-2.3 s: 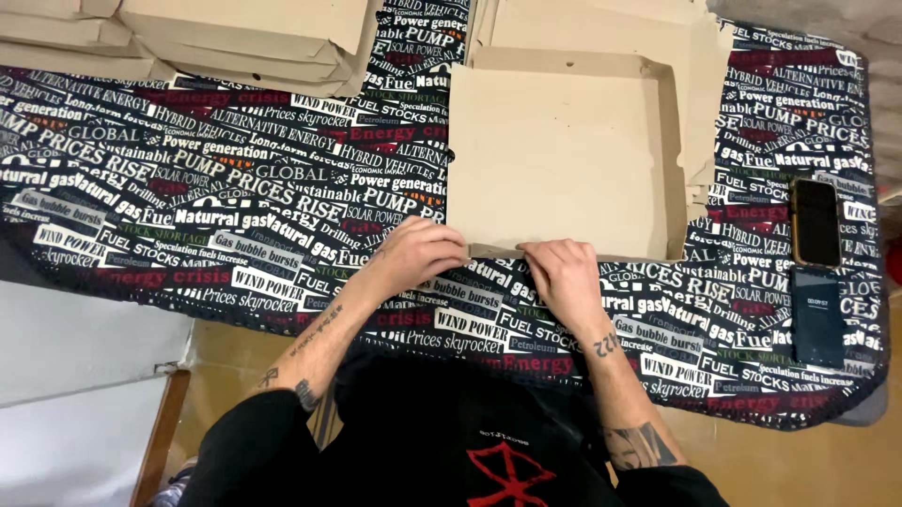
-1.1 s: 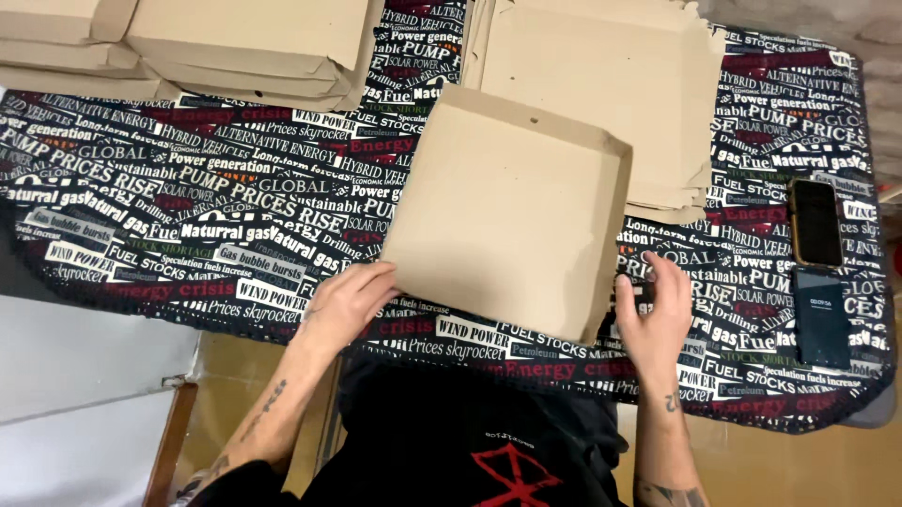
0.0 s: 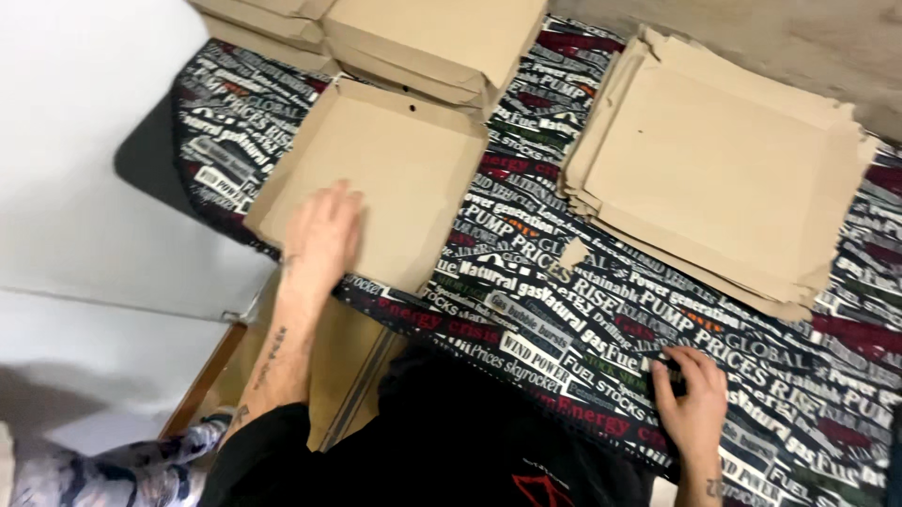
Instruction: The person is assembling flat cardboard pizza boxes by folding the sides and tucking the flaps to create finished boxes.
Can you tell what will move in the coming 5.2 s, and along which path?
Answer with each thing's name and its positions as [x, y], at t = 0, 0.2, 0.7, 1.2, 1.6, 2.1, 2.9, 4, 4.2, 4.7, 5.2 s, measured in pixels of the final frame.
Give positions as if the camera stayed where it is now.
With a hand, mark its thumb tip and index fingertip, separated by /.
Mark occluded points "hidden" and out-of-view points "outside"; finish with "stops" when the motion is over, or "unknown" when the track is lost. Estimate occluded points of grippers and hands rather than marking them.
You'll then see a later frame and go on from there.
cardboard pizza box base: [722, 172] [722, 172] [768, 180] [695, 258] [697, 244] [692, 242] [712, 251] [673, 237] [681, 240] [649, 272] [656, 267]
left hand: [344, 221]/[350, 195] [536, 234]/[543, 213] [620, 236]/[624, 232] [503, 281]/[526, 241] [526, 278]/[526, 263] [547, 296]/[549, 292] [570, 309]/[567, 308] [514, 284]/[526, 244] [520, 282]/[527, 262] [505, 283]/[529, 277] [524, 325]/[520, 315]
right hand: [658, 365]/[666, 351] [652, 370]/[659, 356] [663, 361]/[698, 332] [718, 374]/[715, 352] [786, 351]/[755, 325] [817, 319]/[836, 295] [612, 336]/[605, 325] [702, 329]/[707, 309] [592, 329]/[600, 299] [627, 379]/[609, 380] [585, 370]/[585, 347]

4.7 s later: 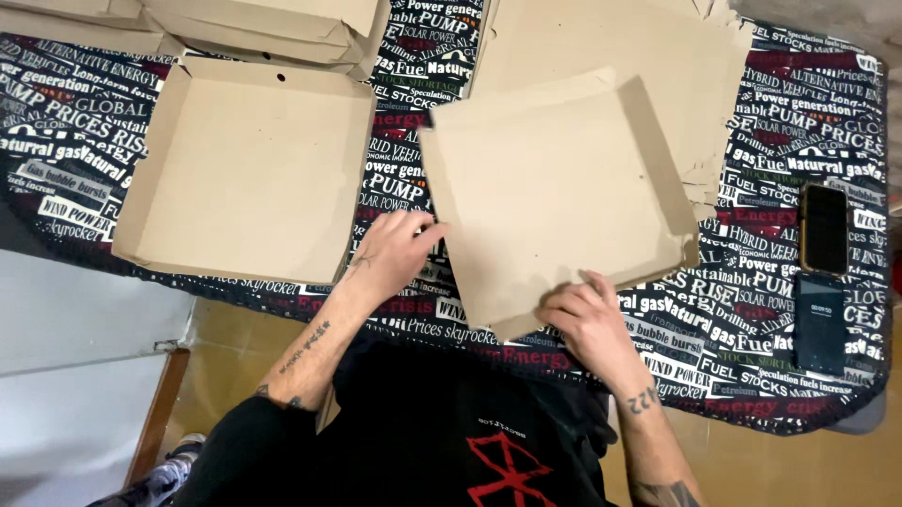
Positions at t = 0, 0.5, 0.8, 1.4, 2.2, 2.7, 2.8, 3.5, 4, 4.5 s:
cardboard pizza box lid: [247, 170] [247, 170] [247, 170] [247, 170] [289, 153] [611, 186] [630, 208] [629, 254] [549, 239] [548, 261]
cardboard pizza box base: [557, 204] [564, 197] [563, 202] [542, 226] [524, 249] [452, 195] [430, 178] [464, 222] [498, 179] [536, 132]
left hand: [427, 246]/[448, 234] [456, 284]/[450, 275] [445, 295]/[449, 266] [411, 288]/[398, 250] [201, 332]/[210, 327] [320, 289]/[356, 267] [375, 302]/[426, 273] [435, 349]/[421, 297] [438, 361]/[425, 313] [447, 372]/[429, 318]
right hand: [564, 311]/[549, 315] [521, 313]/[517, 292] [522, 312]/[507, 304] [505, 337]/[491, 330] [628, 319]/[634, 288] [677, 364]/[673, 330] [692, 373]/[692, 342] [711, 377]/[715, 348] [634, 323]/[636, 295] [632, 344]/[651, 316]

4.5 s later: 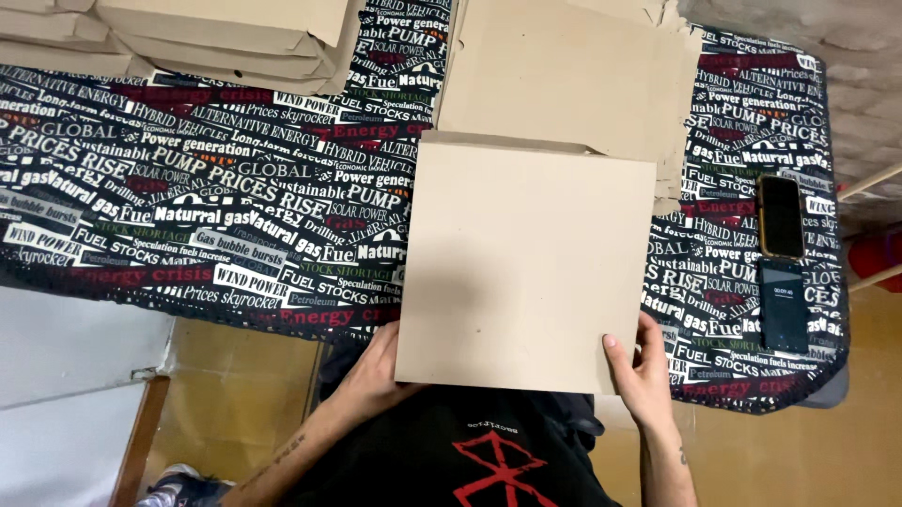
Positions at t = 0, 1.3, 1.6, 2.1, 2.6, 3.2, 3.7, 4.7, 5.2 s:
cardboard pizza box lid: [527, 265] [491, 269] [487, 282] [490, 283] [496, 288] [493, 283] [495, 282] [501, 265] [499, 267]
cardboard pizza box base: [507, 142] [503, 154] [496, 169] [497, 170] hidden hidden hidden hidden hidden
left hand: [436, 380]/[415, 327] [373, 351]/[364, 360] [377, 378]/[369, 360] [384, 377]/[381, 351] [384, 361]/[371, 331] [345, 347]/[347, 287] [440, 189]/[418, 188] [427, 157]/[430, 149] [421, 149]/[429, 145]
right hand: [612, 340]/[628, 312] [577, 339]/[593, 315] [570, 348]/[602, 315] [561, 356]/[586, 299] [574, 367]/[592, 310] [564, 359]/[606, 299] [595, 230]/[606, 236] [616, 216]/[618, 209] [616, 208]/[617, 197]

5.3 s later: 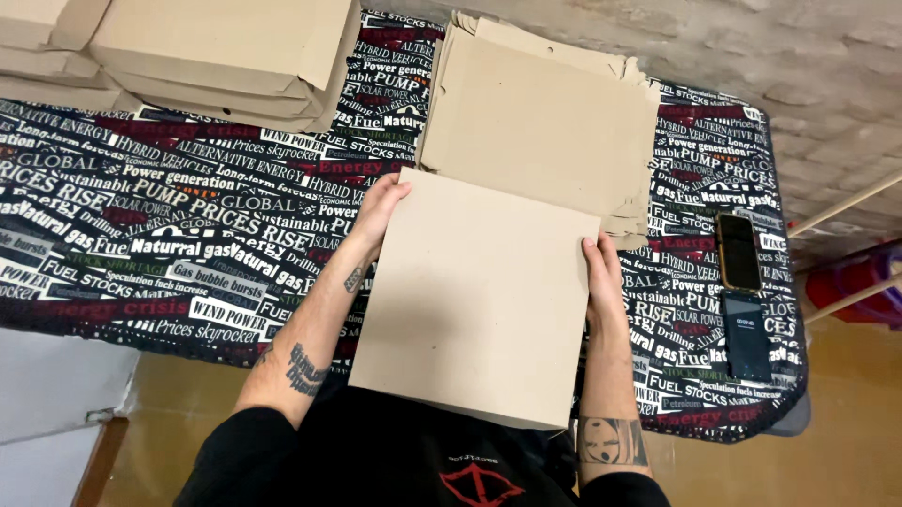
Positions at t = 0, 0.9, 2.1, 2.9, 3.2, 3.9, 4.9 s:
cardboard pizza box lid: [479, 296] [483, 307] [337, 126] outside outside stops
notched cardboard pizza box half: [538, 121] [538, 121] [538, 121] [538, 121] [538, 121] [558, 127] [546, 155]
left hand: [406, 190]/[412, 184] [408, 199]/[413, 188] [254, 216]/[216, 171] [316, 70]/[198, 70] [322, 61]/[228, 48] [462, 183]/[457, 178] [447, 234]/[448, 230]
right hand: [589, 244]/[588, 235] [588, 249]/[607, 223] [608, 242]/[606, 222] [577, 307]/[577, 289] [569, 306]/[570, 289] [568, 306]/[576, 286] [496, 241]/[499, 242]

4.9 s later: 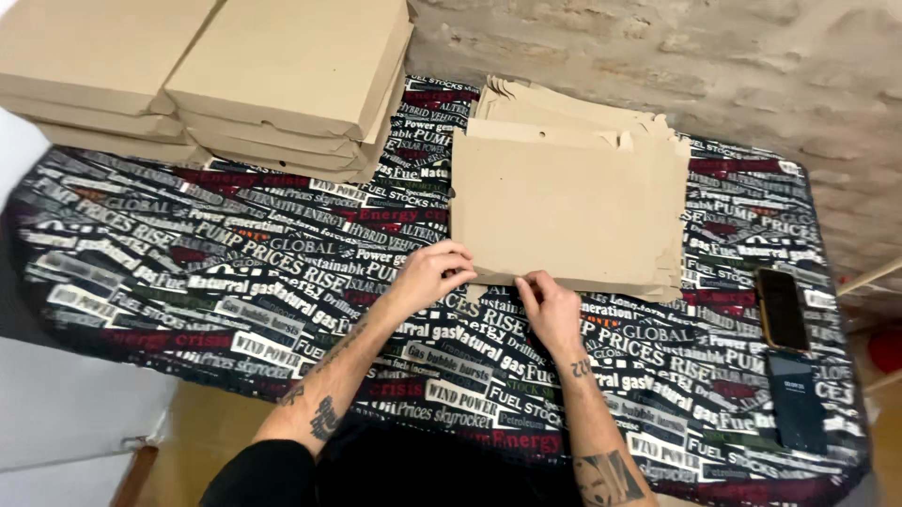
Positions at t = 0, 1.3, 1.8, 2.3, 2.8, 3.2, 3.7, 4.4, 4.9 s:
notched cardboard pizza box half: [567, 206] [548, 211] [562, 226] [541, 230] [555, 247] [565, 250] [540, 231] [543, 232] [550, 232]
left hand: [472, 275]/[473, 272] [436, 266]/[436, 259] [434, 272]/[457, 261] [449, 286]/[446, 282] [450, 313]/[452, 309] [478, 321]/[480, 315] [431, 285]/[439, 248] [421, 294]/[428, 292] [446, 288]/[446, 286]
right hand: [520, 284]/[523, 284] [597, 288]/[621, 269] [537, 316]/[523, 316] [599, 308]/[597, 291] [531, 330]/[518, 317] [524, 330]/[506, 319] [636, 303]/[629, 301] [527, 313]/[521, 308] [526, 320]/[518, 313]

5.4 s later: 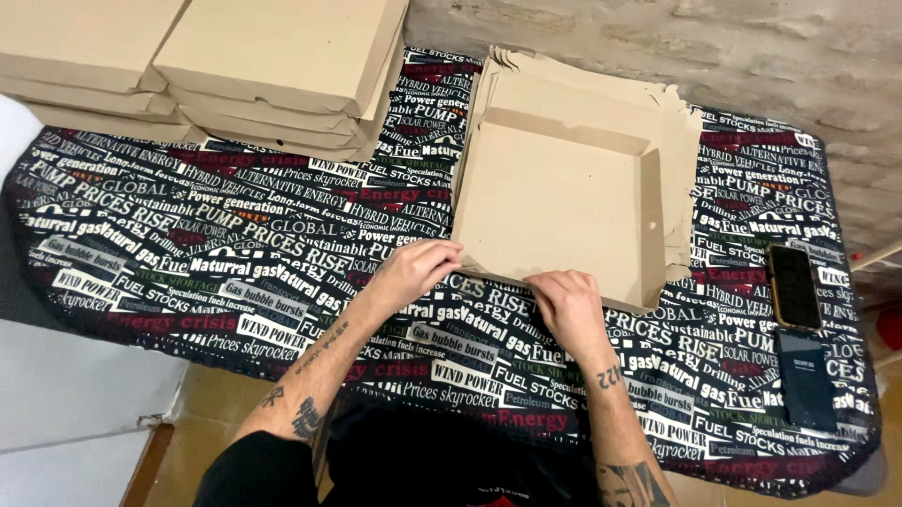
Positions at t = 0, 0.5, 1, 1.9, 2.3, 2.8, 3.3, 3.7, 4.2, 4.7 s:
notched cardboard pizza box half: [560, 208] [558, 208] [497, 233] [262, 275] [252, 273] stops
flat cardboard pizza box blank: [592, 93] [592, 93] [592, 93] [584, 148] [587, 155] [578, 186] [561, 171] [565, 180] [588, 181] [554, 183]
left hand: [450, 269]/[448, 267] [463, 276]/[459, 272] [389, 304]/[390, 299] [114, 356]/[114, 327] [291, 256]/[291, 239] [482, 231]/[479, 227] [479, 228]/[475, 224] [487, 236]/[485, 233] [505, 248]/[506, 235] [460, 222]/[469, 191]
right hand: [535, 295]/[528, 291] [530, 299]/[521, 295] [525, 329]/[522, 307] [553, 234]/[552, 217] [556, 214]/[544, 196] [567, 256]/[561, 243] [556, 260]/[550, 253] [530, 254]/[513, 237] [533, 255]/[516, 244] [615, 272]/[606, 281]

